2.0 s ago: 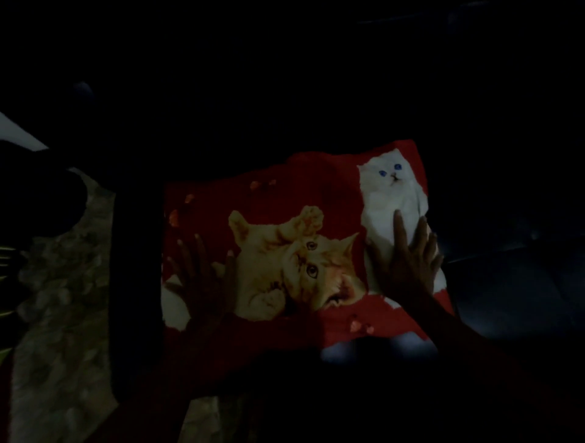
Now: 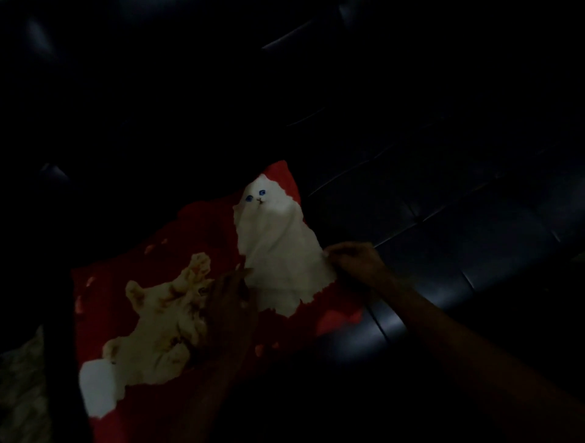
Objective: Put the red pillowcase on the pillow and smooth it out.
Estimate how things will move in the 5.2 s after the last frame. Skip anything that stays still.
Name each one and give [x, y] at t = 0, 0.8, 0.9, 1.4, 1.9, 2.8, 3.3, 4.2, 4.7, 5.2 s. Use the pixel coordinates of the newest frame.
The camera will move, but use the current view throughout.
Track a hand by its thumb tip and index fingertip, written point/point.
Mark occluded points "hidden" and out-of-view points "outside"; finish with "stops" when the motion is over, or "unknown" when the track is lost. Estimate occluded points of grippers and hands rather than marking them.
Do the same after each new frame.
pillow in red cat-print pillowcase: [215, 306] [192, 314] [191, 316] [193, 318] [192, 316] [190, 321] [202, 307] [196, 316] [193, 315] [200, 308]
left hand: [248, 287]/[245, 271] [241, 334]/[245, 324] [245, 333]/[248, 328] [286, 323]/[288, 316] [279, 326]/[277, 336] [279, 324]/[288, 319] [312, 306]/[310, 305] [302, 326]/[298, 328] [324, 320]/[335, 301] [333, 291]/[328, 289]
right hand: [325, 254]/[323, 252] [303, 298]/[317, 290] [321, 319]/[349, 328] [327, 328]/[339, 318] [315, 332]/[302, 327] [285, 343]/[308, 329] [317, 320]/[359, 310] [313, 320]/[332, 316] [329, 330]/[329, 320] [327, 322]/[332, 331]

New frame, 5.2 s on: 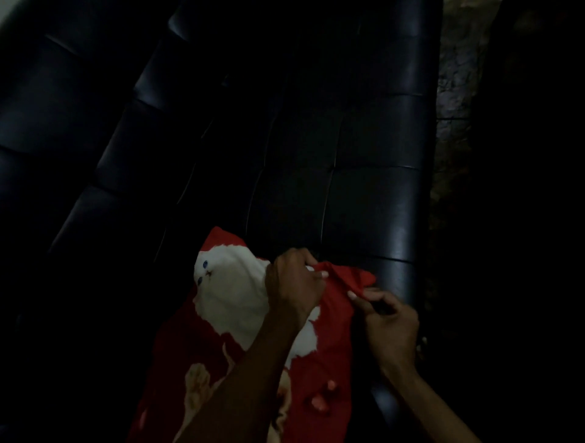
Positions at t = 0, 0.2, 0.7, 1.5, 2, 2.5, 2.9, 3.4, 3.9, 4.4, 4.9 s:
left hand: [324, 268]/[319, 270] [318, 263]/[315, 267] [310, 300]/[311, 283] [306, 321]/[303, 317] [333, 310]/[325, 300] [320, 313]/[308, 321] [321, 304]/[327, 309] [324, 309]/[330, 303] [325, 324]/[331, 323] [334, 323]/[339, 309] [327, 330]/[330, 306]
right hand: [347, 297]/[355, 297] [343, 294]/[351, 290] [312, 306]/[335, 270] [306, 316]/[337, 282] [313, 325]/[344, 299] [322, 326]/[342, 298] [336, 306]/[344, 296] [334, 304]/[337, 286] [336, 305]/[341, 287] [333, 308]/[338, 286] [333, 371]/[346, 358]

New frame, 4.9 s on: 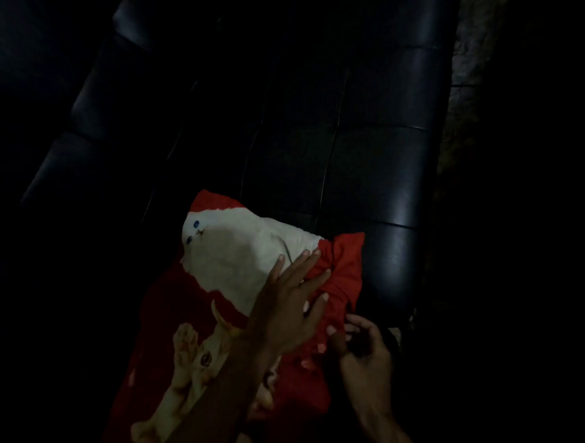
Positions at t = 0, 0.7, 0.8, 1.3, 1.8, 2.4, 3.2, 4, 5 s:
pillow in red cat-print pillowcase: [215, 372] [218, 368] [217, 371] [217, 379] [208, 395] [211, 399] [213, 386] [214, 387] [230, 393]
left hand: [325, 293]/[329, 270] [313, 288]/[326, 251] [313, 288]/[321, 256] [283, 302]/[274, 268] [211, 408]/[218, 408] [212, 432]/[186, 415] [185, 354]/[183, 343] [174, 279]/[179, 283] [159, 295]/[144, 309]
right hand: [329, 334]/[343, 321] [311, 345]/[320, 332] [312, 342]/[316, 336] [296, 379]/[295, 380] [281, 308]/[275, 277] [255, 344]/[245, 299] [270, 262]/[269, 240] [288, 234]/[291, 233] [248, 230]/[268, 232]

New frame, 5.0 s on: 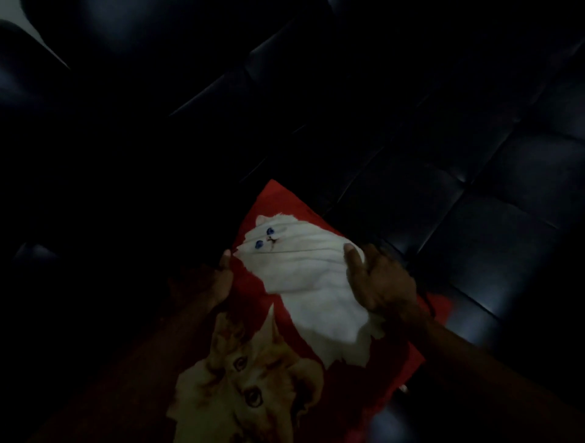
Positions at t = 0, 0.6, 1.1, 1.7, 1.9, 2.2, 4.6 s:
left hand: [224, 253]/[200, 255] [307, 242]/[291, 221] [358, 272]/[337, 242] [228, 320]/[206, 296] [200, 336]/[184, 312] [172, 348]/[164, 329] unknown
right hand: [351, 244]/[356, 250] [444, 287]/[439, 300] [469, 290]/[462, 278] [343, 287]/[340, 248] [287, 304]/[280, 267] [262, 296]/[262, 257] unknown

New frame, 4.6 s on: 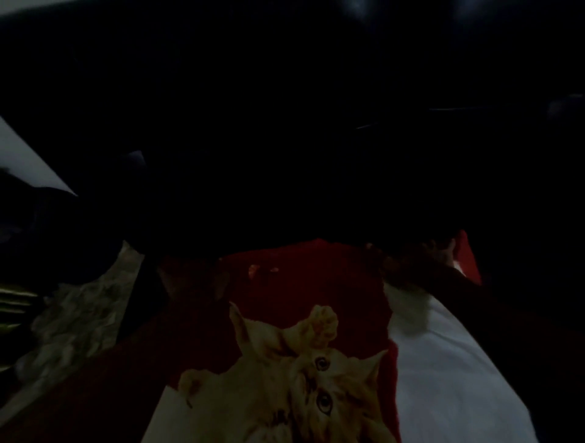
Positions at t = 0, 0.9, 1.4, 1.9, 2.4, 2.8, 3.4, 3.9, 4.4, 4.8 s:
pillow in red cat-print pillowcase: hidden hidden hidden [345, 381] [333, 359] [330, 352] [323, 361] [314, 364] stops

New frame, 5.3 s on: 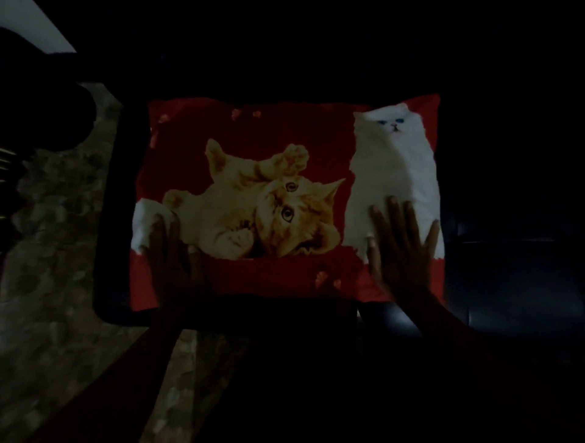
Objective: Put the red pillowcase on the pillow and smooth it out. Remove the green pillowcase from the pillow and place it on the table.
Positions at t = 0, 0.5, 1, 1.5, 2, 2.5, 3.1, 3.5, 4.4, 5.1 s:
left hand: [188, 243]/[168, 221] [205, 135]/[183, 118] [217, 107]/[201, 79] outside unknown
right hand: [373, 236]/[377, 207] [338, 153]/[350, 126] [372, 117]/[396, 92] [529, 34]/outside unknown

